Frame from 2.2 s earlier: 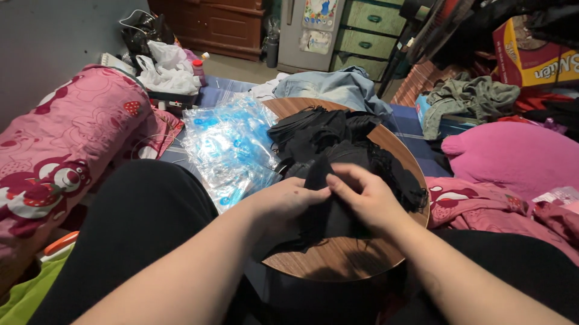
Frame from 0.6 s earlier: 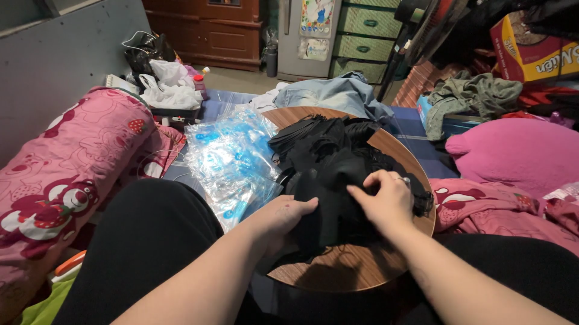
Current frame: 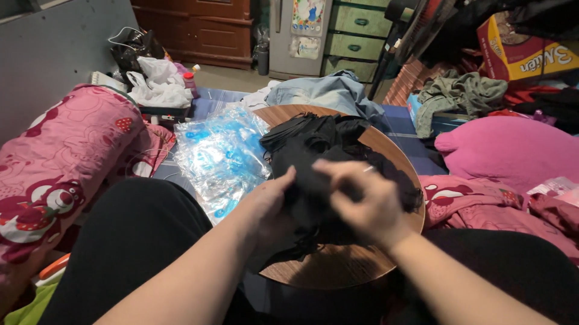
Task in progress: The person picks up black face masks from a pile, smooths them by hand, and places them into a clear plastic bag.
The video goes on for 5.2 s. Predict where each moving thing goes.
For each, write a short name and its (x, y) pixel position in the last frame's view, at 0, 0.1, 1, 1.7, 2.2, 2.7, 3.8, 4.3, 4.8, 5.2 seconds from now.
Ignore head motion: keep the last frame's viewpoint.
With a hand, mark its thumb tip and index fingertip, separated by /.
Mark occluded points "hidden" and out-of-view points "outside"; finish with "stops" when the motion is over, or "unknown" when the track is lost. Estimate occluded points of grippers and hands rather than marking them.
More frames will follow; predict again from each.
stack of black face masks: (297, 217) (290, 226) (296, 230) (304, 228) (309, 223) (312, 208) (297, 213) (285, 229) (287, 233) (289, 234)
black face mask: (315, 185) (302, 195) (319, 205) (324, 204) (327, 204) hidden hidden hidden hidden hidden
black face mask: hidden hidden hidden hidden hidden hidden (346, 183) (299, 192) (312, 204) (318, 200)
left hand: (305, 164)/(311, 187) (296, 156)/(311, 180) (315, 164)/(316, 206) (345, 195)/(339, 205) (334, 196)/(332, 209) (328, 184)/(322, 203) (313, 178)/(305, 192) (306, 192)/(308, 195) (322, 198)/(329, 204) (328, 192)/(333, 205)
right hand: (330, 189)/(335, 191) (317, 203)/(320, 206) (319, 197)/(331, 177) (323, 191)/(327, 186) (327, 191)/(334, 191) (339, 181)/(342, 181) (345, 161)/(356, 158) (302, 187)/(302, 180) (306, 189)/(318, 170) (317, 175)/(323, 171)

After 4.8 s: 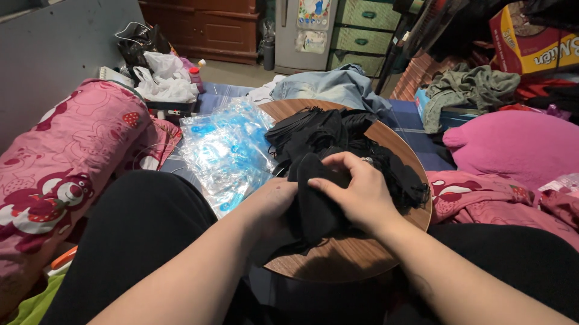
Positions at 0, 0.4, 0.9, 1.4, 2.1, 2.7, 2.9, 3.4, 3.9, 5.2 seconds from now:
stack of black face masks: (291, 226) (294, 226) (305, 218) (313, 211) (305, 203) (299, 201) (301, 202) (302, 203) (291, 221) (303, 215)
black face mask: hidden hidden hidden hidden hidden hidden (347, 180) (347, 179) (310, 190) (316, 193)
left hand: (327, 190)/(335, 197) (333, 185)/(338, 198) (306, 136)/(335, 183) (335, 178)/(336, 199) (310, 167)/(306, 180) (308, 167)/(299, 180) (311, 169)/(301, 183) (315, 173)/(303, 186) (302, 168)/(300, 185) (333, 153)/(327, 186)
right hand: (311, 182)/(324, 163) (322, 168)/(328, 164) (322, 174)/(330, 170) (324, 174)/(334, 165) (353, 168)/(348, 160) (342, 186)/(350, 160) (341, 185)/(352, 164) (339, 186)/(353, 176) (310, 192)/(328, 182) (314, 172)/(321, 166)

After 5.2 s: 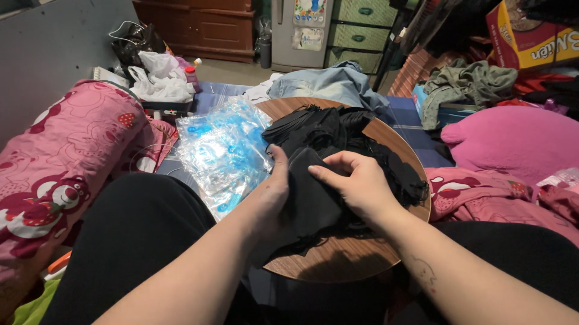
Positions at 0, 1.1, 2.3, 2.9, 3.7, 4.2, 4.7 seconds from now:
stack of black face masks: (300, 217) (304, 202) (297, 202) (286, 220) (301, 218) (304, 217) (307, 211)
black face mask: hidden hidden (352, 179) (297, 184) (317, 196) stops
left hand: (329, 153)/(324, 186) (323, 175)/(315, 183) (315, 180)/(305, 184) (276, 145)/(294, 172) (316, 150)/(322, 183) (337, 180)/(330, 192) (336, 180)/(327, 190)
right hand: (311, 172)/(318, 166) (328, 180)/(336, 183) (342, 181)/(357, 172) (330, 201)/(313, 196) (315, 173)/(322, 164) (315, 172)/(323, 166) (313, 171)/(317, 166)

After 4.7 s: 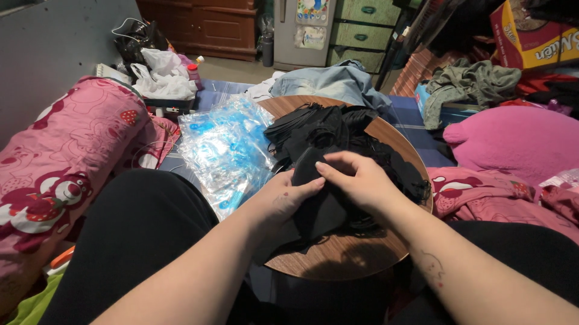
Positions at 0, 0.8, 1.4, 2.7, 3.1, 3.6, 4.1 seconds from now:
stack of black face masks: (309, 208) (307, 198) (305, 201) (298, 212) (306, 215) (310, 212) (316, 197)
black face mask: hidden hidden (357, 172) (326, 182) (321, 191) (322, 195) hidden
left hand: (339, 177)/(329, 187) (324, 169)/(311, 185) (321, 171)/(309, 184) (331, 167)/(325, 181) (307, 145)/(331, 179) (340, 183)/(330, 187) (326, 170)/(322, 182)
right hand: (315, 169)/(319, 164) (346, 189)/(348, 158) (348, 151)/(358, 144) (327, 154)/(327, 154) (317, 169)/(324, 166) (318, 173)/(329, 172) (328, 167)/(338, 181)

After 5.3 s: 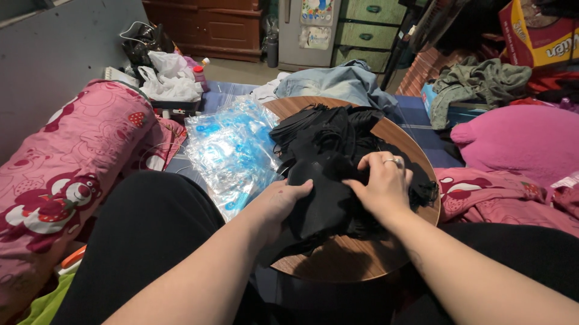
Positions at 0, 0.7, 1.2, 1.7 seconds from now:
stack of black face masks: (315, 202) (316, 201) (314, 200) (294, 222)
black face mask: hidden hidden (357, 173) (306, 181)
right hand: (352, 185)/(364, 170) (355, 169)/(359, 162) (364, 156)/(370, 155) (309, 198)/(315, 192)

